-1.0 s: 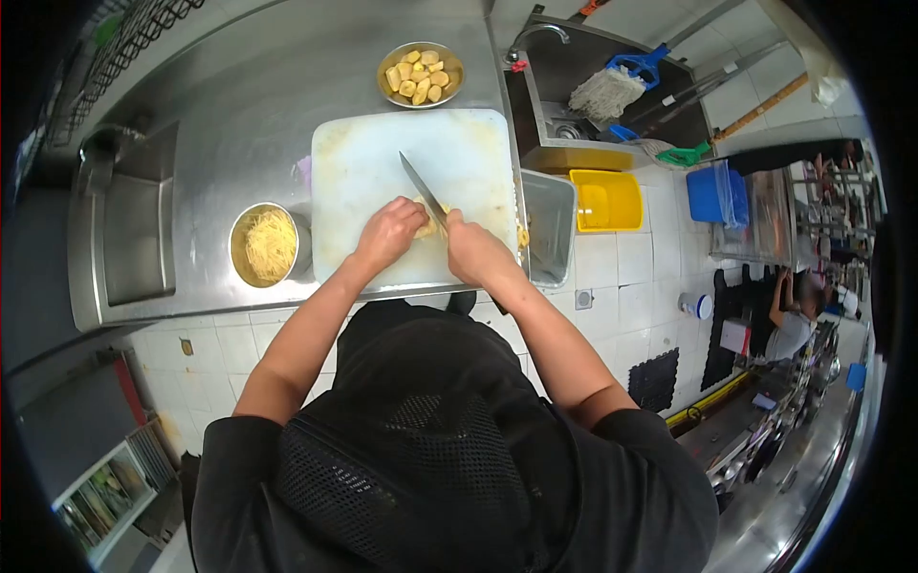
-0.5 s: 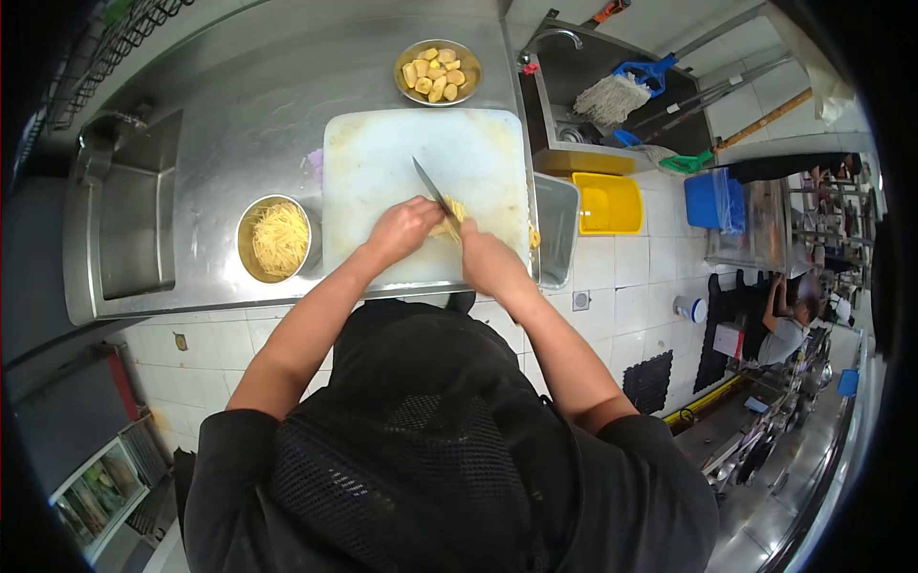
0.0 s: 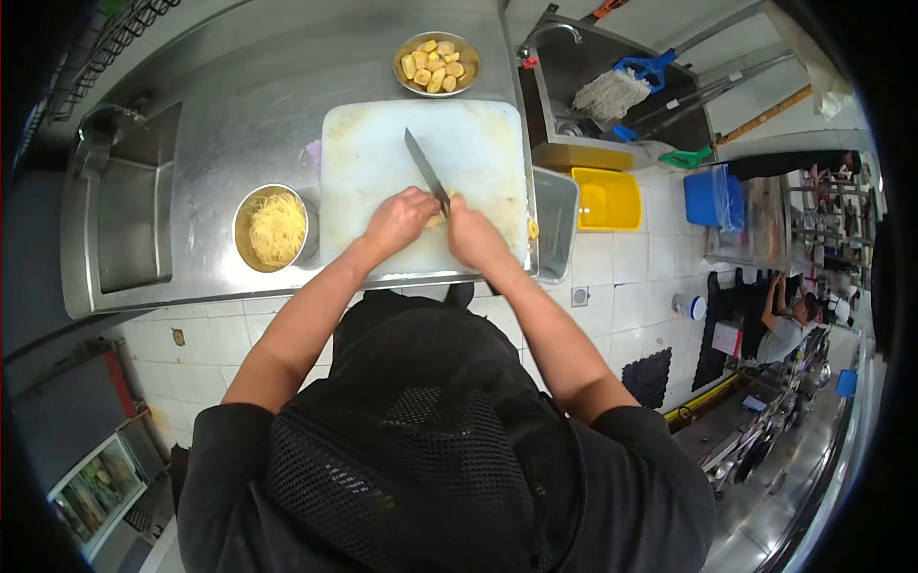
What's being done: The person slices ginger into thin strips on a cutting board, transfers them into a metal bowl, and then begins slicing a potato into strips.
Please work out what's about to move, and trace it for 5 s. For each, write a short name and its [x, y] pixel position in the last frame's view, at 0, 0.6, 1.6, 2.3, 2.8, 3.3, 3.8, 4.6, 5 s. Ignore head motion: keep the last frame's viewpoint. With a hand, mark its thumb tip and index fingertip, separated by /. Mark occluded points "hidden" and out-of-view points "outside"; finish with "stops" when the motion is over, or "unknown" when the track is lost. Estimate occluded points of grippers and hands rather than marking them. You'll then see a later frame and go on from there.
kitchen knife: [433, 179] [431, 178] [437, 195] [423, 188] [428, 200] [419, 178] [417, 182] [417, 187] [422, 212]
left hand: [427, 209]/[435, 204] [426, 210]/[433, 205] [423, 211]/[431, 205] [417, 212]/[425, 207] [418, 211]/[423, 204] [415, 212]/[421, 206] [410, 216]/[420, 207] [411, 215]/[417, 209] [410, 219]/[413, 213]
right hand: [463, 231]/[461, 214] [460, 230]/[457, 216] [456, 233]/[457, 219] [450, 236]/[450, 223] [452, 242]/[450, 226] [444, 227]/[443, 210] [445, 233]/[444, 220] [439, 235]/[438, 218] [451, 261]/[450, 246]

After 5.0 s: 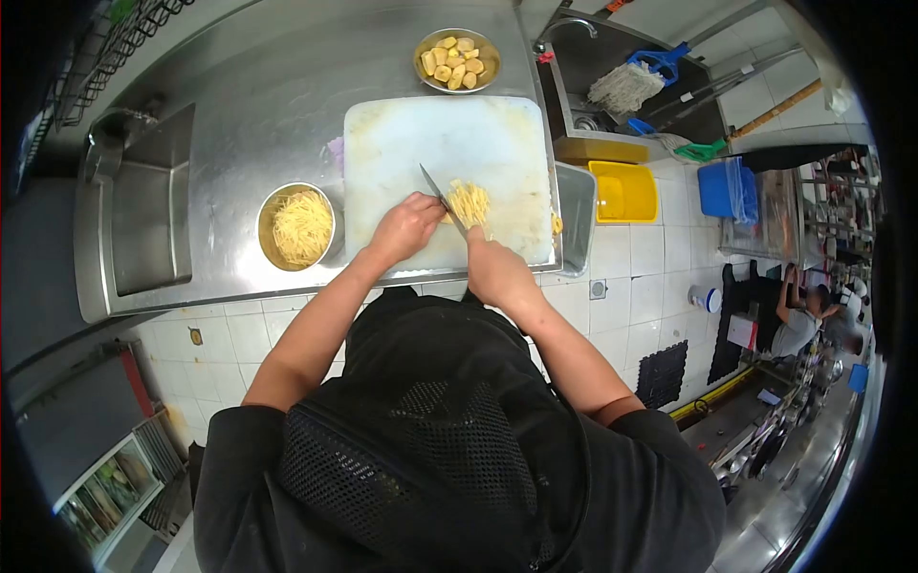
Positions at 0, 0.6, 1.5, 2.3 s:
kitchen knife: [449, 208] [437, 188] [434, 188] [430, 179]
right hand: [478, 256]/[478, 242] [466, 235]/[464, 221] [462, 234]/[458, 219] [454, 224]/[453, 211]

